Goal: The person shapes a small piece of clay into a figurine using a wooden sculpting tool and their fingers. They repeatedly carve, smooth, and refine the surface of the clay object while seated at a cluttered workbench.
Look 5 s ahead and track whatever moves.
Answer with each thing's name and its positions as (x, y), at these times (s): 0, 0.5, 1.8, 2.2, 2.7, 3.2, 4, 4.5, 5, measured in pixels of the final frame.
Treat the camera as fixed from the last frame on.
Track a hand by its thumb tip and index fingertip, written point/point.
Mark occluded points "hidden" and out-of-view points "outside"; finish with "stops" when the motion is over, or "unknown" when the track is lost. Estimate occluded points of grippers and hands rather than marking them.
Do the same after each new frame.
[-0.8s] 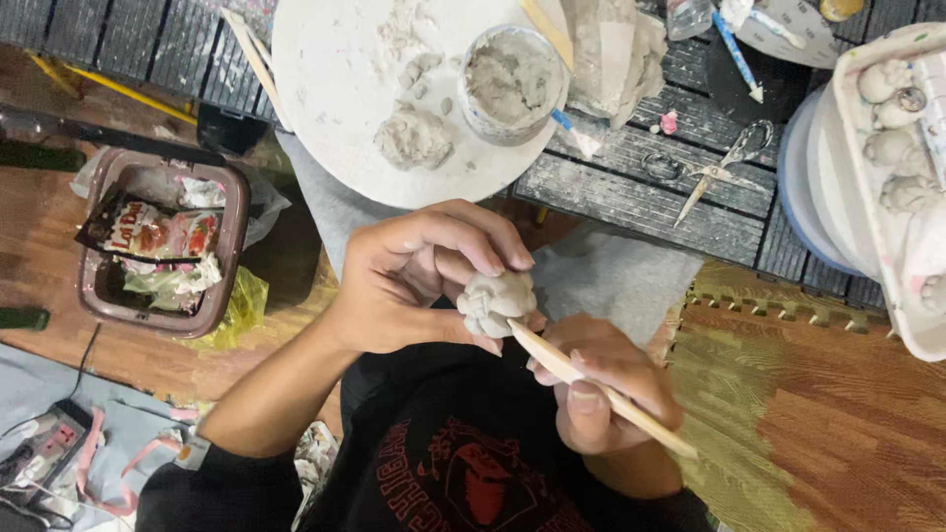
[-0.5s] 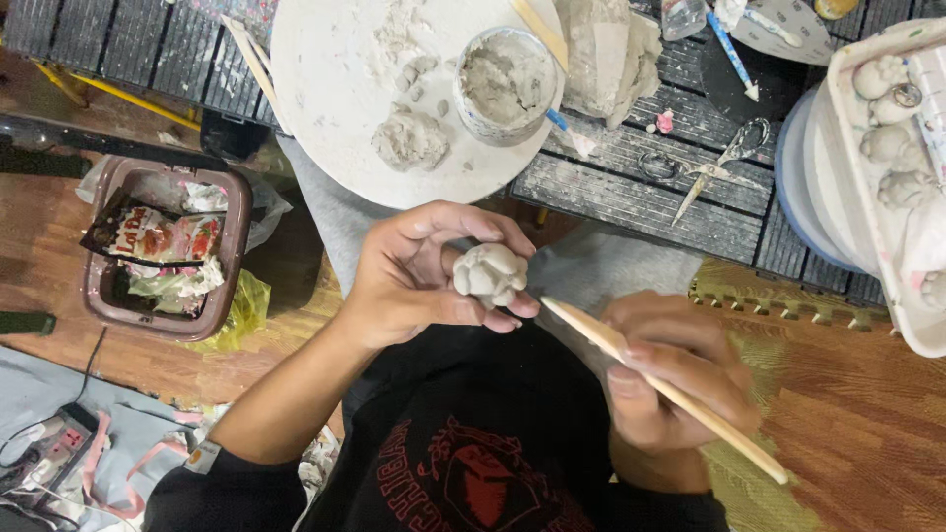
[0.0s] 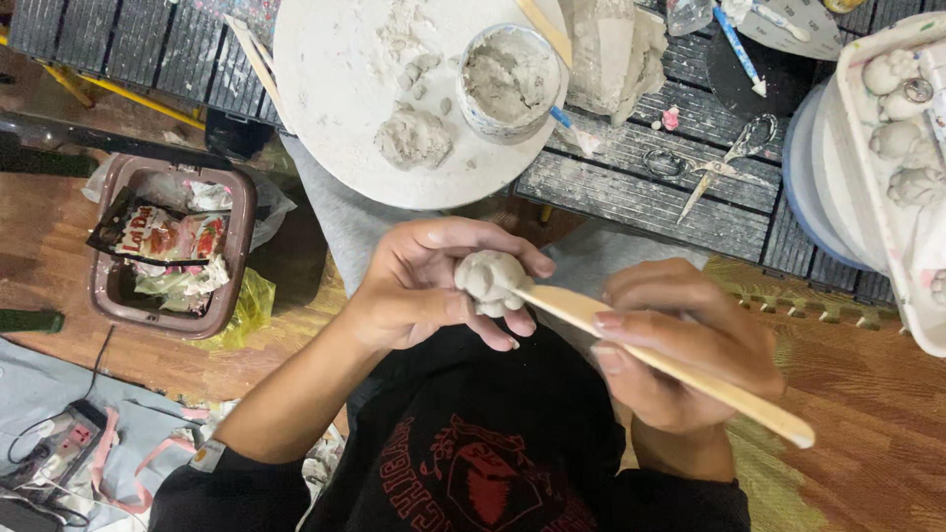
small gray clay figurine: (491, 281) (503, 276) (512, 340) (505, 330) (503, 333) (500, 326) (500, 319) (495, 299) (416, 187)
wooden sculpting tool: (665, 361) (707, 348) (689, 393) (680, 373) (683, 382) (683, 376) (670, 388) (679, 372) (606, 217)
left hand: (464, 298)/(514, 242) (489, 303)/(540, 240) (529, 399)/(559, 328) (517, 384)/(553, 322) (511, 388)/(546, 328) (511, 375)/(543, 318) (509, 383)/(539, 303) (511, 352)/(536, 284) (421, 212)/(450, 168)
right hand: (605, 336)/(616, 319) (639, 329)/(653, 307) (665, 404)/(604, 378) (670, 383)/(606, 363) (671, 381)/(606, 365) (662, 400)/(592, 367) (657, 396)/(600, 359) (666, 379)/(616, 349) (588, 213)/(577, 185)

